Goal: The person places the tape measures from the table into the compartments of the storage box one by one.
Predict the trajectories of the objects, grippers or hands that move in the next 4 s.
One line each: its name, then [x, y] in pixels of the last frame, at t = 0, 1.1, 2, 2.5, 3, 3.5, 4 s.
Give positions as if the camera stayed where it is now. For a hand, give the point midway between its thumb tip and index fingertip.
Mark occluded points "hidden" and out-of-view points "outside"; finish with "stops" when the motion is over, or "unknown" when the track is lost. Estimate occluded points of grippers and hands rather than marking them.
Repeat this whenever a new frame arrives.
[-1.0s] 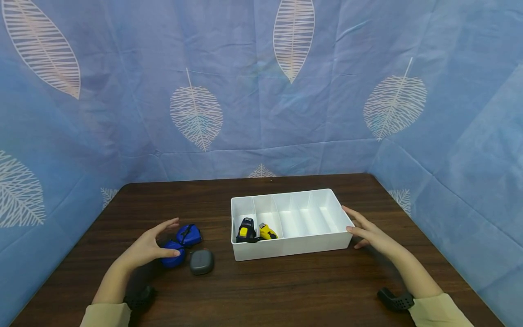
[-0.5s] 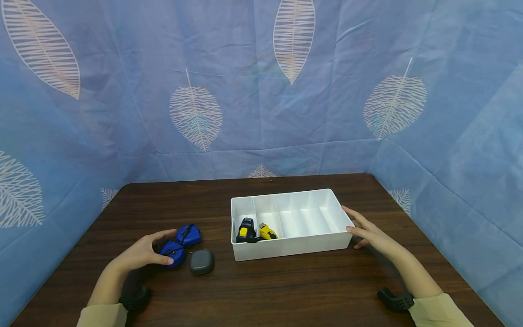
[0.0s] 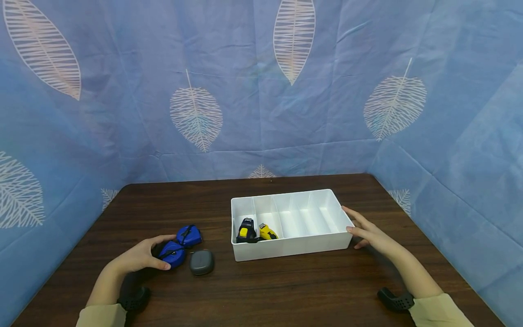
blue tape measure: [172, 254] [170, 255] [167, 252] [166, 250] [166, 247] [167, 245] [169, 241]
left hand: [180, 249] [180, 253] [176, 249] [176, 247] [176, 244] [176, 241] [179, 236]

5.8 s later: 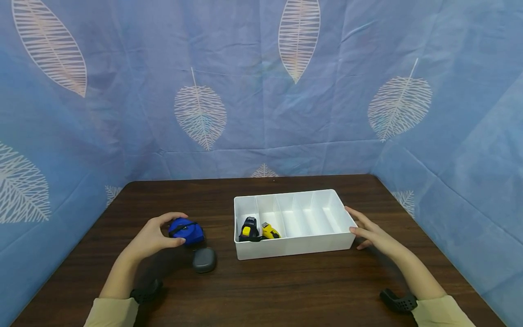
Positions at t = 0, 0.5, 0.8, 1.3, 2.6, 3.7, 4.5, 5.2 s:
blue tape measure: [181, 230] [188, 225] [192, 222] [199, 220] [221, 214] [237, 209] [250, 208] [261, 207]
left hand: [192, 229] [199, 223] [203, 220] [210, 218] [232, 212] [247, 206] [260, 205] [272, 205]

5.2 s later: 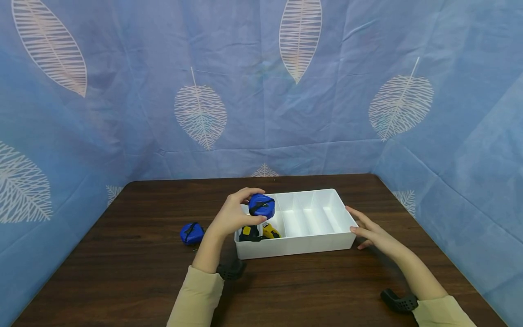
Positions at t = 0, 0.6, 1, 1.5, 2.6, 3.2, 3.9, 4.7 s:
blue tape measure: [261, 207] [268, 208] [273, 209] [277, 210] [285, 215] [290, 216] [293, 221] [296, 225]
left hand: [272, 205] [278, 205] [282, 206] [287, 208] [295, 213] [300, 214] [304, 220] [308, 225]

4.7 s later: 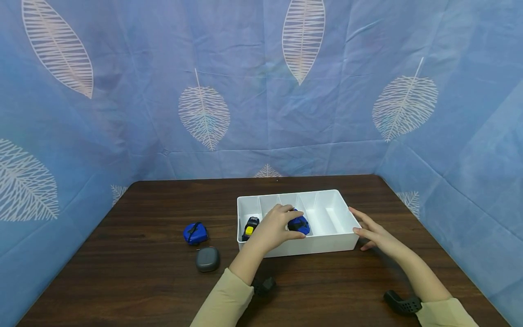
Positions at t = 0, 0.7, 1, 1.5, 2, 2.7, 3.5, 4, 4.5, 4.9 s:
left hand: [311, 226] [309, 225] [309, 225] [307, 229] [307, 231] [305, 231] [304, 228] [299, 228] [293, 227] [287, 228]

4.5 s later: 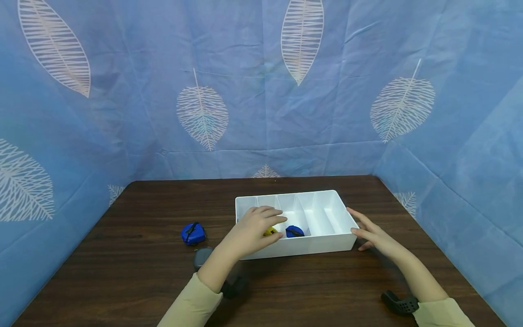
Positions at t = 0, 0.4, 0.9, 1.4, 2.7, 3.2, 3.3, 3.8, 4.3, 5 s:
left hand: [291, 227] [285, 228] [275, 231] [263, 228] [230, 215] [220, 214] [216, 215] [208, 216] [204, 219] [202, 223]

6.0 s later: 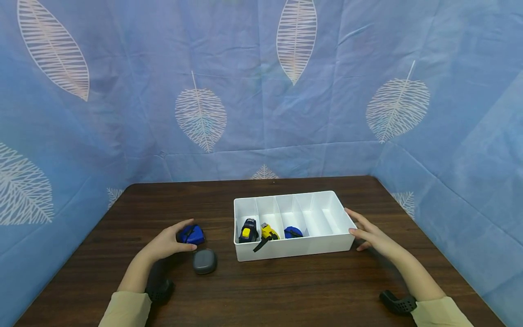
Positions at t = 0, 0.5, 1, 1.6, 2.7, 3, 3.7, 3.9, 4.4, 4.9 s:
blue tape measure: [192, 235] [192, 235] [192, 235] [192, 236] [192, 233] [193, 230] [193, 225] [194, 224] [195, 221] [197, 219]
left hand: [201, 233] [200, 234] [199, 234] [200, 234] [200, 232] [199, 229] [200, 225] [202, 224] [203, 222] [205, 220]

